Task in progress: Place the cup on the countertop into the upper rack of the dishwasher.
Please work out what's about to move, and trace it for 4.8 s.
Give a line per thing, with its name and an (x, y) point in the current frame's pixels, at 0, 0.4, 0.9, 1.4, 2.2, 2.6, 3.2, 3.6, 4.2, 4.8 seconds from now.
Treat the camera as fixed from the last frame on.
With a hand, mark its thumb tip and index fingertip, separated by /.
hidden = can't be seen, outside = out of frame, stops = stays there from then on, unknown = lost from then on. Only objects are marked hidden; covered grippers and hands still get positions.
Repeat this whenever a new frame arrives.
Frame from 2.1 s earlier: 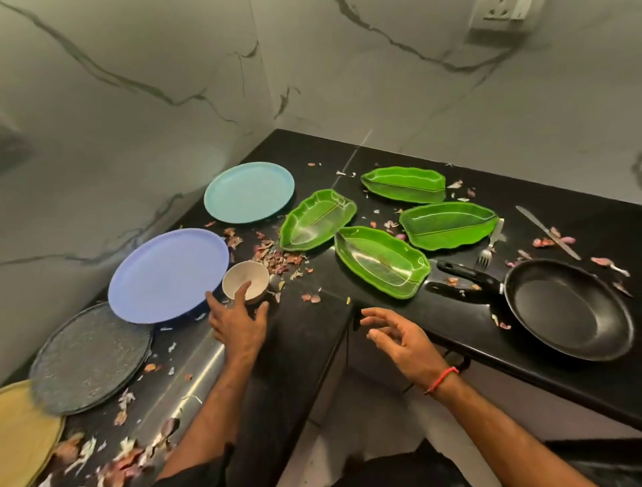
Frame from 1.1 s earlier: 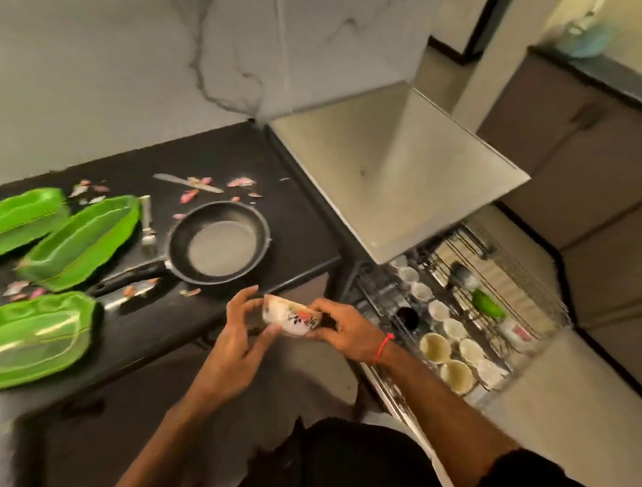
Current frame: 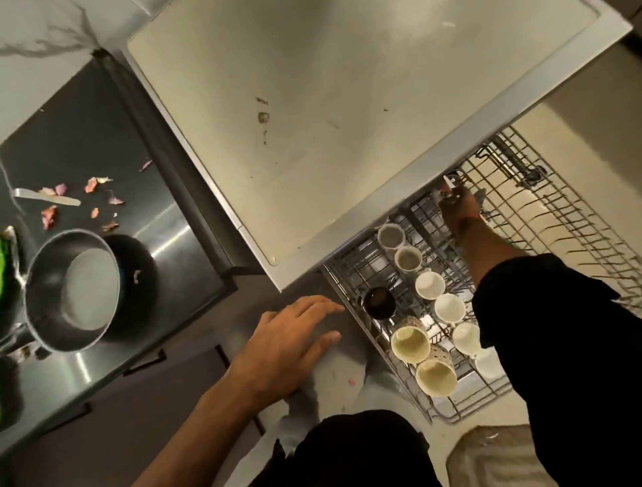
left hand: (337, 331)/(346, 305) (322, 341)/(332, 313) (111, 412)/(124, 414) outside outside outside outside outside outside outside
right hand: (444, 201)/(450, 195) (440, 233)/(440, 219) (191, 336)/(193, 339) outside outside outside outside outside outside outside

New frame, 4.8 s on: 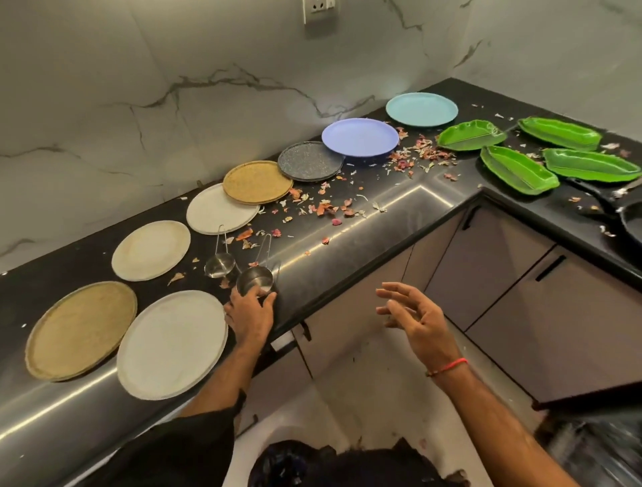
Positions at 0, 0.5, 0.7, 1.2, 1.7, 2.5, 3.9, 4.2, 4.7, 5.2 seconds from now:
larger steel measuring cup: (255, 281) (426, 331) (519, 354) outside outside outside hidden hidden hidden outside
smaller steel measuring cup: (220, 265) (220, 265) (220, 265) (220, 265) (220, 265) (220, 265) (220, 265) (223, 263) (313, 235) (638, 371)
left hand: (274, 296)/(267, 296) (423, 331)/(415, 305) (521, 344)/(511, 317) outside outside outside (268, 262)/(255, 252) (237, 270)/(232, 266) (306, 248)/(312, 243) (626, 350)/outside
right hand: (393, 305)/(386, 289) (481, 335)/(490, 307) (603, 365)/(610, 361) outside outside outside (355, 248)/(346, 232) (368, 248)/(359, 236) (442, 260)/(444, 239) outside

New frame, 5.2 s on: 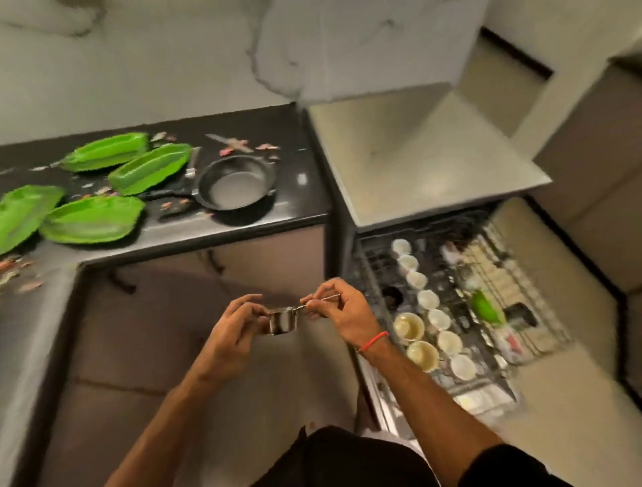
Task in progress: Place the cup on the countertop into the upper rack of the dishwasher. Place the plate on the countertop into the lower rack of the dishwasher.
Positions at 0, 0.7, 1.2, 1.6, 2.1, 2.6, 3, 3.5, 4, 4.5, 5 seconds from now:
smaller steel measuring cup: (282, 320) (508, 287) (501, 285) (502, 291) (502, 291) (502, 291) (502, 291) (502, 291) (502, 291) (502, 291) hidden
upper dishwasher rack: (461, 301) (461, 301) (461, 301) (461, 301) (461, 301) (461, 301) (461, 301) (461, 301) (462, 300) (440, 259) (417, 224)
left hand: (260, 324)/(267, 318) (459, 282)/(449, 283) (446, 278)/(441, 282) (453, 289)/(449, 291) (411, 356)/(422, 346) (425, 414)/(433, 405) (462, 413)/(465, 401) (498, 401)/(481, 400) (450, 351)/(438, 359) (434, 315)/(426, 318) (396, 256)/(393, 252)
right hand: (310, 305)/(314, 301) (525, 282)/(516, 282) (519, 293)/(527, 284) (522, 308)/(528, 292) (507, 378)/(495, 362) (518, 425)/(502, 406) (540, 393)/(532, 374) (557, 366)/(559, 359) (525, 346)/(558, 336) (489, 300)/(515, 284) (448, 240)/(470, 236)

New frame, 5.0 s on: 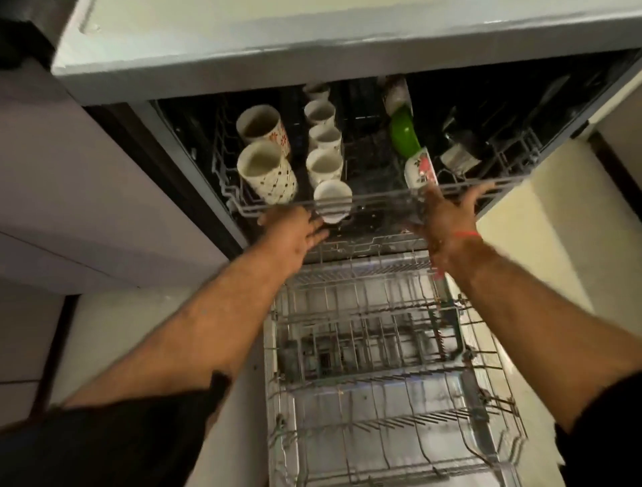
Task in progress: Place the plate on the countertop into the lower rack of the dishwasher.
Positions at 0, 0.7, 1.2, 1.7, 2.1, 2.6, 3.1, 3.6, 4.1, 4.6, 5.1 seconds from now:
upper dishwasher rack: (366, 146) (368, 131) (364, 160) stops
large white plate: hidden hidden hidden hidden hidden hidden hidden hidden hidden outside (263, 322)
left hand: (303, 210)/(307, 201) (316, 236)/(288, 214) outside outside unknown
right hand: (427, 189)/(483, 186) (423, 179)/(461, 163) outside outside unknown

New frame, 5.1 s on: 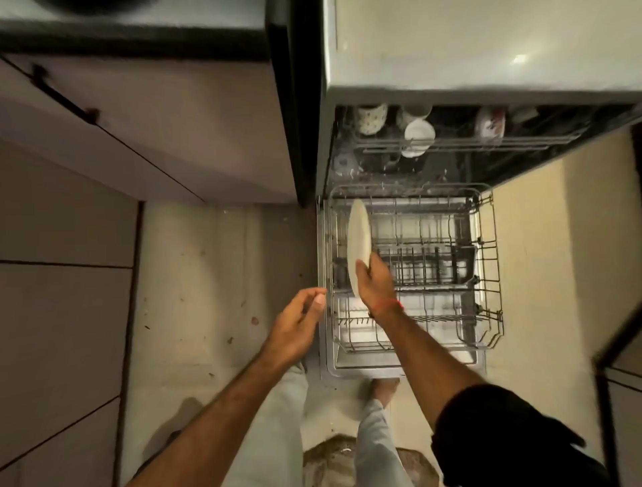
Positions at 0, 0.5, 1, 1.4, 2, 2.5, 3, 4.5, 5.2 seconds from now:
large white plate: (359, 246) (334, 211) (335, 221) stops
large tan plate: outside outside outside outside outside outside outside (362, 275) (341, 212)
left hand: (322, 298)/(328, 292) (291, 305)/(300, 305) (285, 316)/(292, 306) outside unknown
right hand: (359, 262)/(360, 261) (318, 233)/(339, 210) (327, 289)/(331, 262) outside/(150, 459) unknown

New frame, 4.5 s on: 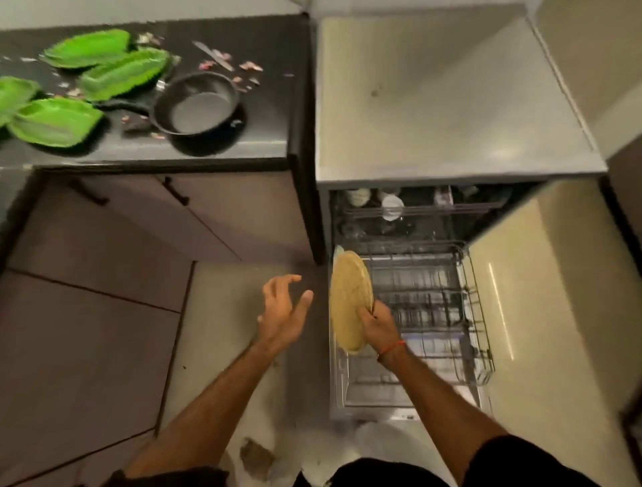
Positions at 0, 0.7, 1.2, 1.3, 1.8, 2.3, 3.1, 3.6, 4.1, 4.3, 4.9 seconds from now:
large tan plate: (351, 300) (346, 266) (350, 269) stops
small cream plate: outside outside outside outside outside outside outside outside outside outside (198, 306)
left hand: (309, 293)/(301, 281) (341, 323)/(341, 318) (311, 322)/(315, 323) (291, 319)/(299, 320) (87, 361)/(81, 365) outside outside outside outside outside (110, 340)/(99, 331)
right hand: (357, 311)/(352, 306) (344, 272)/(351, 263) (339, 281)/(348, 272) (326, 285)/(332, 276) (112, 341)/(105, 333) outside outside outside outside outside (187, 327)/(192, 320)

